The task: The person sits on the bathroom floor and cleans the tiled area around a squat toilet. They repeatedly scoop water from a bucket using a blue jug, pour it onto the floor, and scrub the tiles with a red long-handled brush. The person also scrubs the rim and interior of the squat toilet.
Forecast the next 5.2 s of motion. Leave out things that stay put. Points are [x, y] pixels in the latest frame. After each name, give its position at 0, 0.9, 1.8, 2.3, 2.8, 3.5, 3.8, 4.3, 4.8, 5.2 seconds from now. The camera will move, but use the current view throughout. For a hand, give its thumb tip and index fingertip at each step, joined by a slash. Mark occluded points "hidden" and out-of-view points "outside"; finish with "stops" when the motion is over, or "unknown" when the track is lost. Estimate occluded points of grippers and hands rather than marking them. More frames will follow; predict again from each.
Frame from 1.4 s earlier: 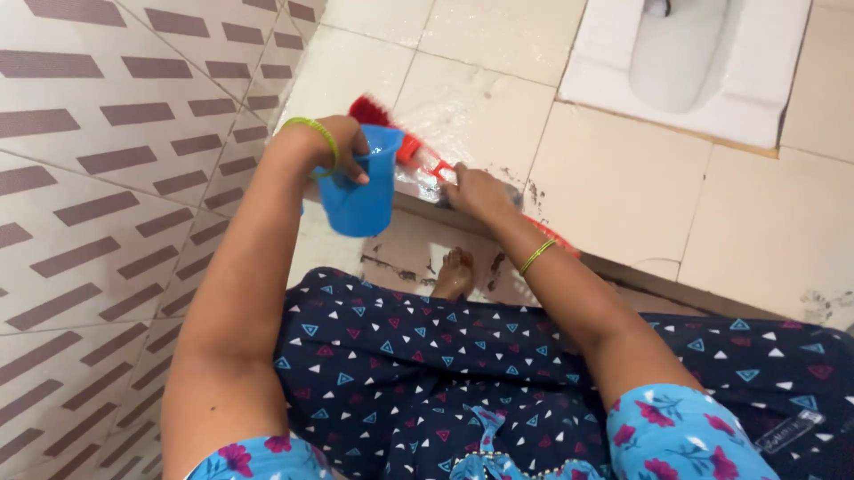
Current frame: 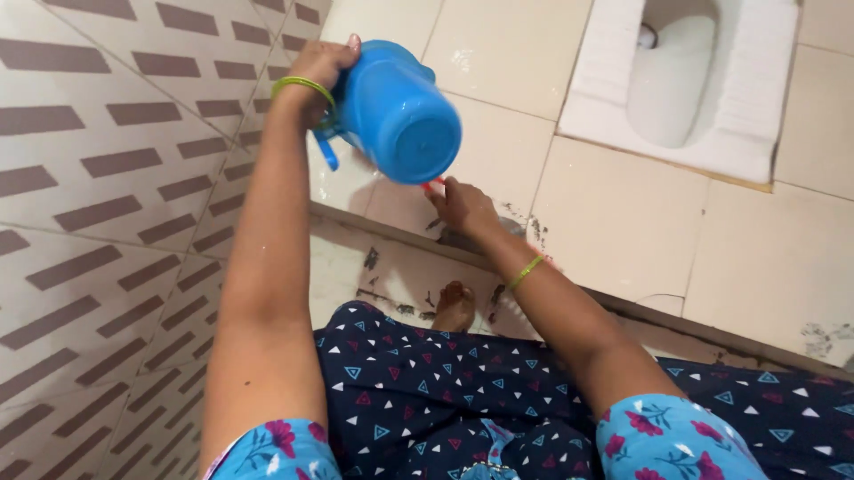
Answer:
blue plastic jug: [398, 112] [760, 131] outside outside outside [488, 223] [407, 183] [392, 236] [497, 99] [508, 190]
red long-handled brush: [434, 185] [612, 140] stops
left hand: [362, 37]/[357, 66] [755, 155]/[760, 134] outside outside outside [521, 198]/[502, 191] [402, 194]/[401, 180] [415, 188]/[410, 182] [472, 143]/[476, 126] [559, 132]/[538, 130]
right hand: [435, 183]/[452, 179] [766, 160]/[773, 135] outside outside outside [540, 149]/[523, 152] [428, 72]/[411, 59] [430, 165]/[417, 157] unknown

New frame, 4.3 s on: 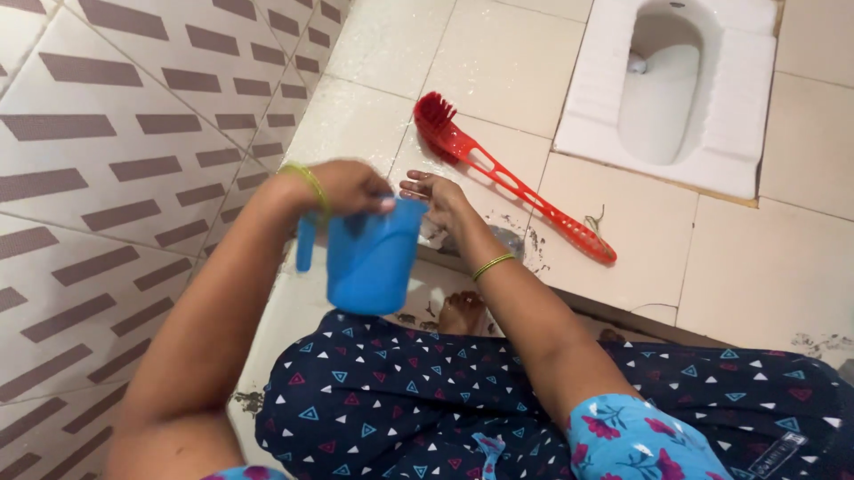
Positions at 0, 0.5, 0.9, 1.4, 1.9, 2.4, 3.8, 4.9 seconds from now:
blue plastic jug: [371, 256] [467, 125] [486, 211] [530, 203] [666, 264] outside outside [779, 276]
left hand: [393, 209]/[390, 202] [443, 170]/[447, 152] [535, 154]/[516, 150] [523, 217]/[523, 201] [753, 228]/[725, 218] outside outside [720, 282]/[717, 283]

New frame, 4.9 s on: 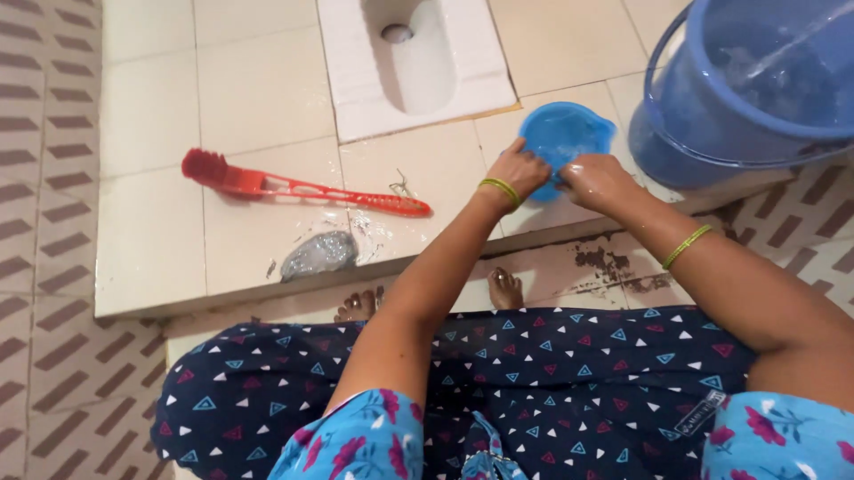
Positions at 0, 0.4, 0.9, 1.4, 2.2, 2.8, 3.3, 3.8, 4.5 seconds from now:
blue plastic jug: [566, 144] [497, 146] [311, 269] [275, 337] [308, 213] [325, 228] [305, 224] [308, 219] [298, 211]
red long-handled brush: [304, 191] [304, 191] [304, 191] [345, 312] [405, 192] [396, 195] [326, 208] [374, 240] [380, 238]
left hand: [535, 176]/[536, 177] [488, 182]/[488, 185] [317, 305]/[321, 302] [279, 377]/[280, 371] [323, 244]/[328, 252] [343, 248]/[347, 255] [318, 252]/[327, 256] [321, 243]/[326, 248] [314, 229]/[317, 234]
right hand: [563, 187]/[569, 184] [511, 185]/[511, 184] [369, 225]/[362, 212] [334, 308]/[339, 293] [391, 184]/[399, 178] [374, 214]/[384, 210] [307, 188]/[321, 175] [350, 228]/[363, 223] [348, 220]/[354, 217]

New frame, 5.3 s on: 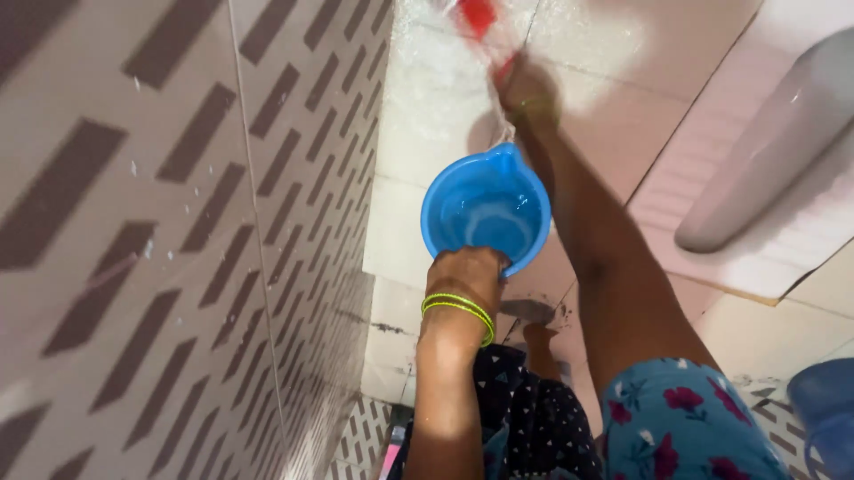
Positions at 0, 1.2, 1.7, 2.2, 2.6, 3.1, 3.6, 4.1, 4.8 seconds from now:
blue plastic jug: [486, 212] [506, 240] [562, 145] [821, 132] [537, 143] [520, 179] [534, 162] [553, 167] [572, 172]
red long-handled brush: [507, 73] [547, 82] [567, 97] [587, 112] [602, 124] [660, 116] [728, 101] [676, 69] [793, 144]
left hand: [494, 272]/[506, 268] [516, 235]/[484, 241] [559, 242]/[558, 220] outside/[802, 45] [561, 182]/[539, 157] [530, 225]/[535, 213] [533, 223]/[545, 208] [549, 225]/[562, 212] [566, 226]/[580, 215]
right hand: [496, 85]/[515, 79] [531, 95]/[538, 91] [622, 31]/[638, 31] [601, 114]/[621, 107] [610, 121]/[634, 111] [665, 109]/[688, 113] [695, 105]/[703, 124] [657, 83]/[681, 91] [778, 117]/[783, 135]

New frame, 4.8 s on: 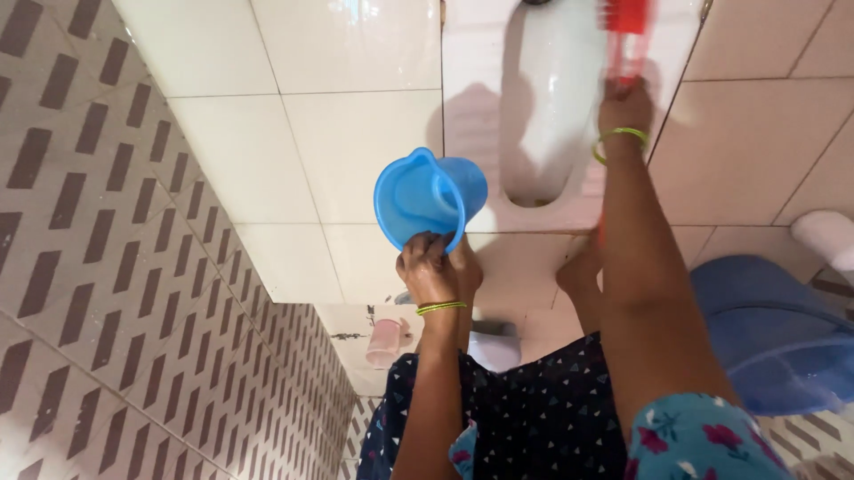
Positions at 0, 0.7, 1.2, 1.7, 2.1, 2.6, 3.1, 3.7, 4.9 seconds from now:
blue plastic jug: [428, 200] [461, 145] [456, 164] [446, 168] [463, 167] [508, 167] [498, 188] [492, 183] [487, 167]
red long-handled brush: [622, 87] [597, 109] [630, 99] [614, 80] [600, 64] [628, 126] [605, 135] [578, 98] [562, 119]
left hand: [443, 246]/[450, 233] [471, 207]/[483, 188] [475, 218]/[479, 202] [473, 228]/[472, 203] [484, 223]/[488, 202] [512, 217]/[522, 205] [506, 230]/[516, 216] [503, 235]/[514, 219] [505, 226]/[511, 205]
right hand: [598, 70]/[614, 80] [593, 77]/[587, 93] [657, 8]/[652, 21] unknown

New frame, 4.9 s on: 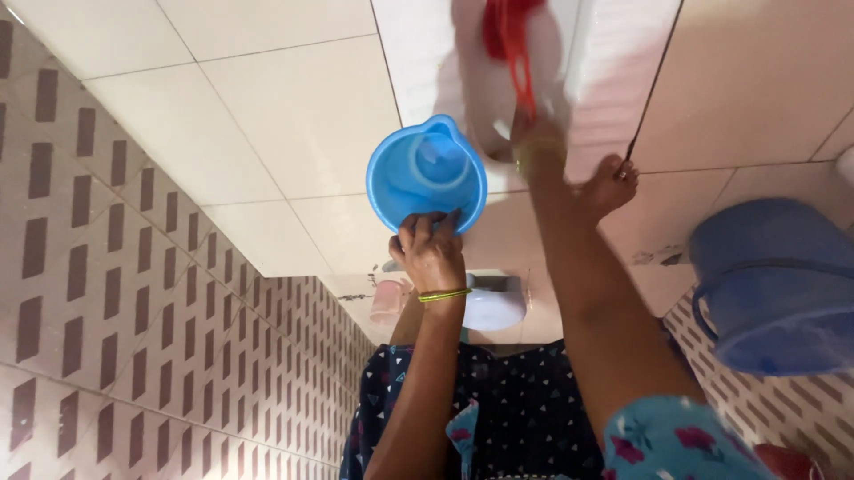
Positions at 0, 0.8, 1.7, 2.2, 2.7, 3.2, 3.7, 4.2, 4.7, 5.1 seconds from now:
blue plastic jug: [427, 176] [435, 175] [429, 166] [432, 166] [421, 167] [420, 170] [426, 167] [469, 174] [822, 366] [752, 282]
red long-handled brush: [526, 104] [547, 102] [508, 36] [532, 96] [518, 129] [513, 77] [513, 95] [560, 179] [573, 258] [610, 242]
left hand: [451, 238]/[455, 216] [452, 233]/[462, 216] [450, 230]/[461, 209] [452, 225]/[461, 205] [452, 225]/[457, 202] [454, 220]/[456, 205] [457, 222]/[460, 207] [481, 232]/[494, 217] [743, 382]/[759, 380] [730, 307]/[732, 306]
right hand: [518, 113]/[526, 134] [538, 96]/[540, 122] [503, 39]/[519, 58] [532, 81]/[536, 108] [517, 126]/[527, 134] [506, 73]/[511, 89] [510, 102]/[512, 124] [555, 189]/[577, 186] [572, 279]/[561, 289] [610, 268]/[584, 280]

